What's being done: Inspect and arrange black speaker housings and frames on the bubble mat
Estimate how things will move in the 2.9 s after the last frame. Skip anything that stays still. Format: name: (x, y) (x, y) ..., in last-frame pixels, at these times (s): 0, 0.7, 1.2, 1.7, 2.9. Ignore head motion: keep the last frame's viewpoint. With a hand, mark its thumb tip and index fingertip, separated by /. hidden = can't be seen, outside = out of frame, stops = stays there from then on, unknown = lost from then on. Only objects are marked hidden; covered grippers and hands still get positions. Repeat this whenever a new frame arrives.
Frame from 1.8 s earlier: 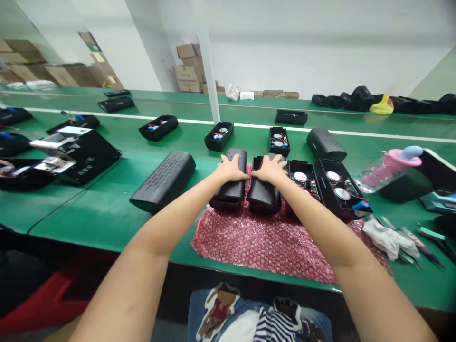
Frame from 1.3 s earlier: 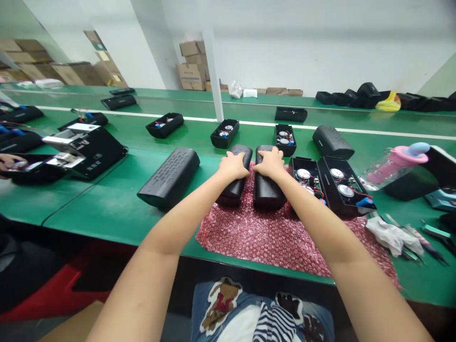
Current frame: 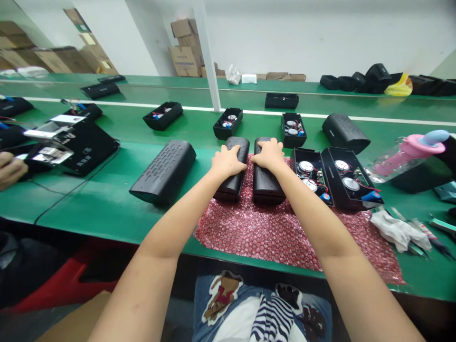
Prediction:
right hand: (251, 160)/(257, 148) (253, 163)/(258, 150) (252, 162)/(258, 151) (252, 164)/(257, 150) (253, 137)/(256, 141)

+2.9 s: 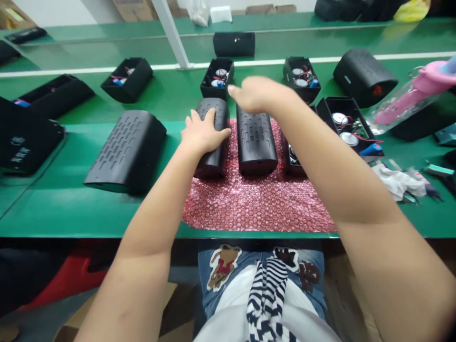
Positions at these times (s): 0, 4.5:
left hand: (231, 131)/(211, 108) (238, 179)/(301, 188)
right hand: (226, 89)/(233, 97) (390, 219)/(352, 202)

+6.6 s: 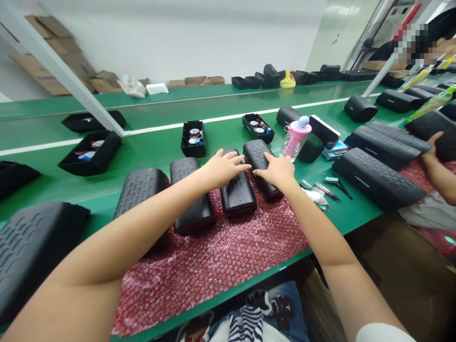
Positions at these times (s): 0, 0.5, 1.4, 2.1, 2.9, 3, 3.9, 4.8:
left hand: (235, 173)/(250, 167) (255, 192)/(254, 180) stops

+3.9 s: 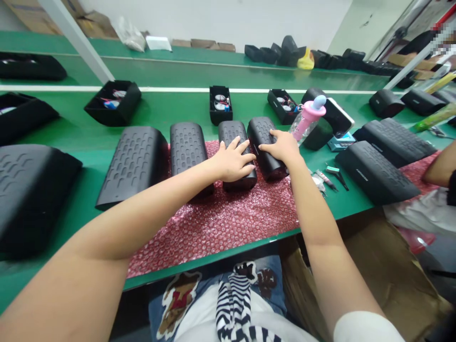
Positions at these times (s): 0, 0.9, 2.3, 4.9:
right hand: (260, 147)/(270, 131) (259, 146)/(270, 131) (262, 119)/(267, 105) (253, 136)/(264, 118)

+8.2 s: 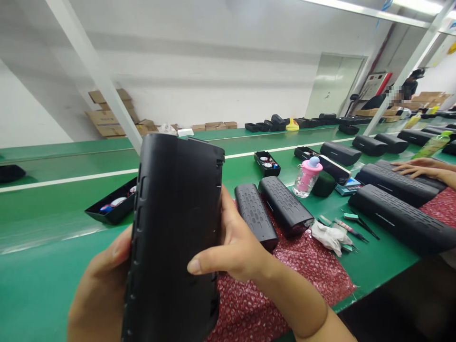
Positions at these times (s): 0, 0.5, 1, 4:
assembled black speaker housing: (176, 239) (176, 241) (175, 243) (244, 166)
open black speaker frame with drivers: (114, 204) (114, 204) (114, 204) (150, 192)
open black speaker frame with drivers: (267, 163) (267, 163) (267, 163) (278, 160)
left hand: (124, 236)/(152, 227) (121, 234)/(151, 228) (128, 235)/(160, 227) (132, 217)/(144, 205)
right hand: (180, 287)/(199, 180) (178, 288)/(198, 181) (177, 282)/(196, 184) (278, 169)/(279, 167)

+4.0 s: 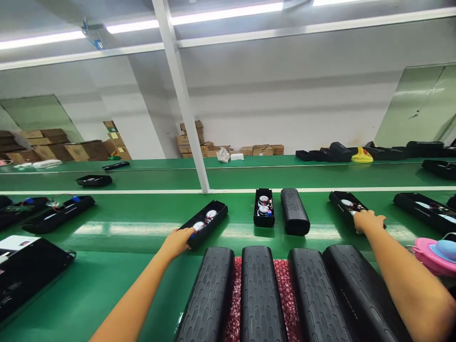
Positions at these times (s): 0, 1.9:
open black speaker frame with drivers: (353, 210) outside
right hand: (351, 223)/(351, 218) outside

